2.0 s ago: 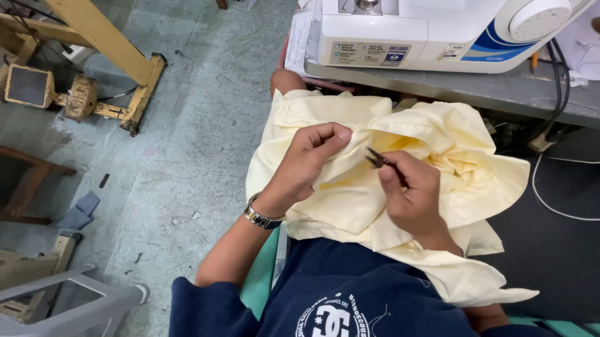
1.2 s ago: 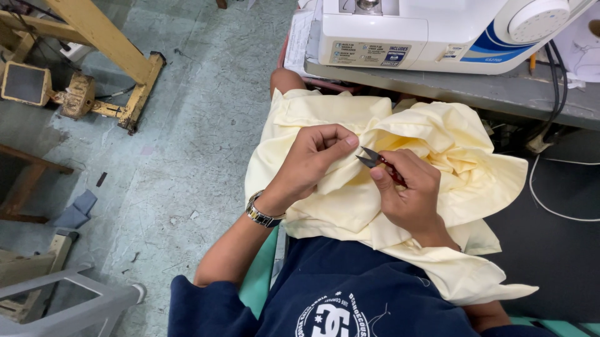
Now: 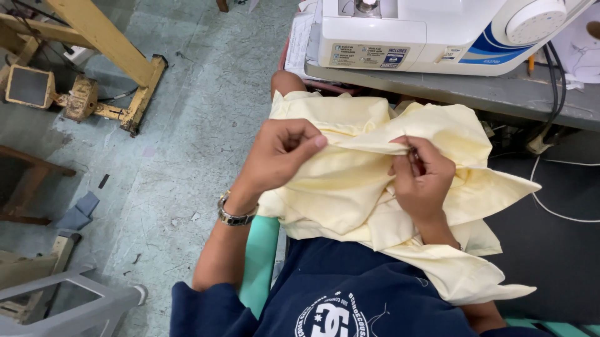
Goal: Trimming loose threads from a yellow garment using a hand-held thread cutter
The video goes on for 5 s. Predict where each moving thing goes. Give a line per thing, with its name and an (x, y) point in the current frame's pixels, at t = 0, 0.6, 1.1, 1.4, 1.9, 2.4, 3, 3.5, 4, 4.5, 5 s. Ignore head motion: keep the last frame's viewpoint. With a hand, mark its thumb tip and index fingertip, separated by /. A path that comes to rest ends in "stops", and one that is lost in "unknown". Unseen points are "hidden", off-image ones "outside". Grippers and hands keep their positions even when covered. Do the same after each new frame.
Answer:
red-handled thread snips: (414, 161) (402, 167) (442, 157) (406, 169) (389, 163) (389, 162) (388, 161) (388, 161) (399, 153) (493, 131) (455, 67)
left hand: (324, 138)/(324, 147) (361, 154)/(369, 137) (366, 178)/(367, 175) (357, 149)/(363, 149) (363, 154)/(367, 147) (360, 154)/(367, 150) (362, 155)/(367, 148) (363, 156)/(369, 149) (367, 151)/(361, 159) (369, 175)/(368, 172) (340, 136)/(345, 148)
right hand: (395, 149)/(391, 148) (381, 162)/(392, 179) (430, 138)/(420, 146) (394, 174)/(396, 165) (376, 164)/(384, 162) (378, 163)/(385, 163) (378, 161)/(385, 163) (380, 160)/(383, 162) (386, 148)/(397, 140) (492, 126)/(484, 127) (443, 77)/(439, 68)

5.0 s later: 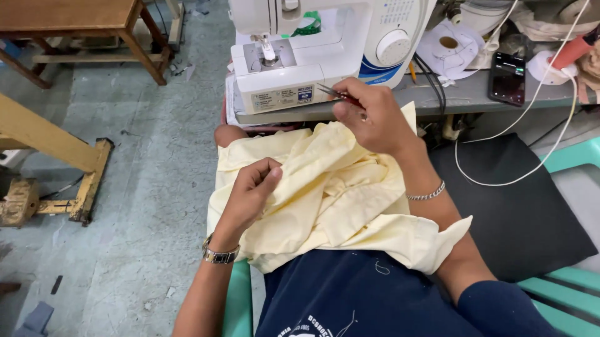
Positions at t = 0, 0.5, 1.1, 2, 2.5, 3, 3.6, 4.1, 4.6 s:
red-handled thread snips: (341, 95) (313, 181) (307, 185) (311, 167) (318, 176) (336, 169) (307, 171) (309, 173) (313, 168)
left hand: (278, 170)/(285, 179) (280, 176)/(285, 171) (283, 178)/(285, 177) (236, 166)/(234, 170) (256, 167)/(255, 143) (276, 164)/(275, 165) (280, 160)/(284, 162) (282, 160)/(287, 161) (275, 159)/(283, 163)
right hand: (333, 105)/(332, 98) (305, 183)/(305, 185) (299, 184)/(299, 189) (294, 170)/(298, 151) (300, 170)/(304, 167) (312, 164)/(319, 161) (299, 176)/(305, 171) (299, 174)/(304, 172) (306, 169)/(310, 170)

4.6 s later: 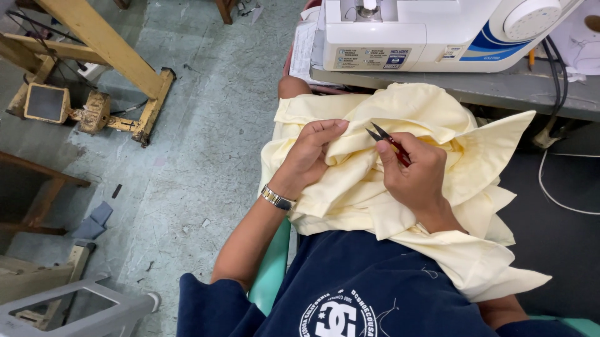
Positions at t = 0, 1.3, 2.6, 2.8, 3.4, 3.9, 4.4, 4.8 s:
red-handled thread snips: (390, 142) (411, 138) (382, 167) (383, 155) (385, 150) (384, 152) (388, 151) (392, 151)
left hand: (347, 124)/(353, 129) (342, 125)/(337, 123) (359, 140)/(365, 147) (351, 145)/(364, 142) (357, 139)/(362, 138) (357, 138)/(362, 137) (353, 132)/(361, 132) (357, 139)/(364, 141)
right hand: (382, 142)/(385, 144) (404, 130)/(399, 140) (366, 173)/(372, 160) (379, 154)/(379, 155) (377, 152)/(387, 149) (377, 151)/(386, 152) (378, 151)/(389, 150) (385, 144)/(391, 150)

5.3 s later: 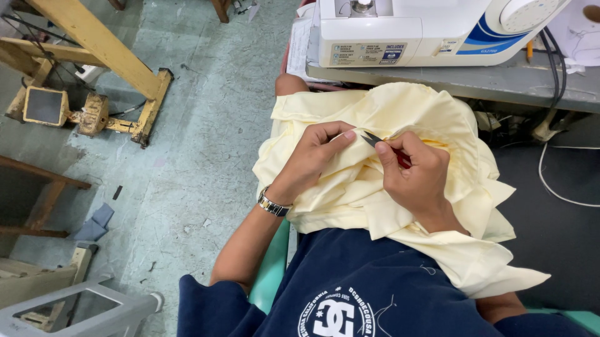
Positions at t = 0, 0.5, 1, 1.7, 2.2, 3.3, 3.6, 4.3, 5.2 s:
pale yellow garment: (380, 170) (378, 171) (378, 169) (378, 170) (408, 171) (383, 167) (374, 167) (377, 166) (382, 169)
red-handled thread snips: (388, 148) (392, 149) (387, 155) (427, 137) (492, 165) (432, 142) (398, 157) (413, 165) (398, 140)
left hand: (357, 132)/(366, 133) (355, 131)/(362, 133) (359, 136)/(363, 140) (320, 110)/(322, 99) (427, 93)/(420, 92) (371, 118)/(375, 116) (372, 119)/(377, 116) (373, 133)/(384, 128) (367, 121)/(366, 117)
right hand: (381, 142)/(388, 150) (376, 146)/(387, 141) (365, 150)/(380, 149) (415, 126)/(421, 126) (471, 139)/(484, 120) (435, 142)/(396, 132) (413, 138)/(376, 140) (425, 157)/(386, 155) (409, 127)/(379, 133)

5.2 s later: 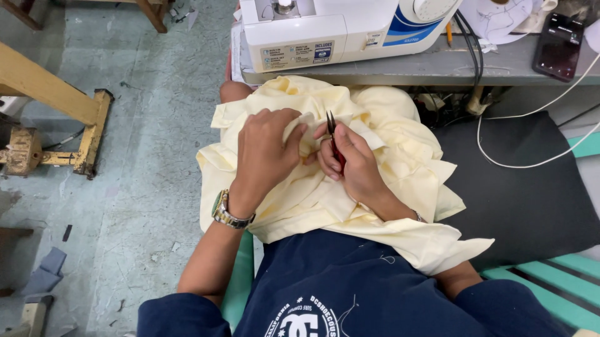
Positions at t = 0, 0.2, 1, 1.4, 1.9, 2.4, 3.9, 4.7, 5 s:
pale yellow garment: (323, 170) (325, 170) (330, 166) (341, 155) (345, 144) (325, 161) (320, 175) stops
red-handled thread snips: (335, 140) (335, 140) (333, 138) (343, 133) (352, 124) (339, 138) (332, 150) stops
left hand: (301, 126)/(300, 122) (302, 126)/(292, 116) (318, 123)/(319, 124) (324, 120)/(326, 120) (321, 126)/(319, 128) (324, 121)/(323, 116) (312, 129)/(315, 127) (317, 133)/(319, 126) (319, 135)/(321, 127)
right hand: (341, 126)/(316, 135) (342, 125)/(316, 132) (340, 129)/(318, 135) (349, 122)/(326, 129) (354, 115)/(335, 127) (347, 127)/(325, 152) (336, 140)/(313, 149) (338, 137)/(316, 150) (338, 139)/(319, 152)

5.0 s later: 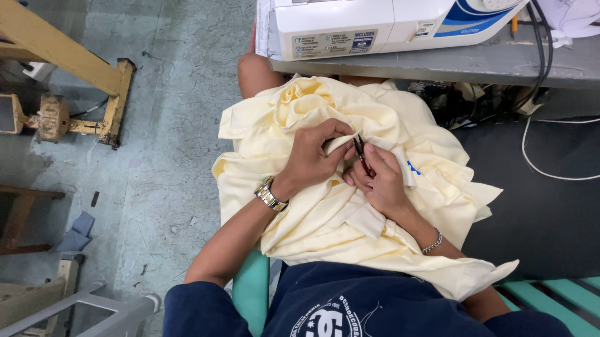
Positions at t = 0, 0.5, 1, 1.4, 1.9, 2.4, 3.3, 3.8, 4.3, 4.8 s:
right hand: (369, 145)/(347, 157) (368, 146)/(351, 164) (369, 148)/(357, 170) (368, 148)/(356, 170) (368, 149)/(348, 164) (369, 146)/(351, 163) (367, 146)/(349, 163) (366, 147)/(349, 166) (367, 148)/(353, 168) (368, 147)/(356, 167)

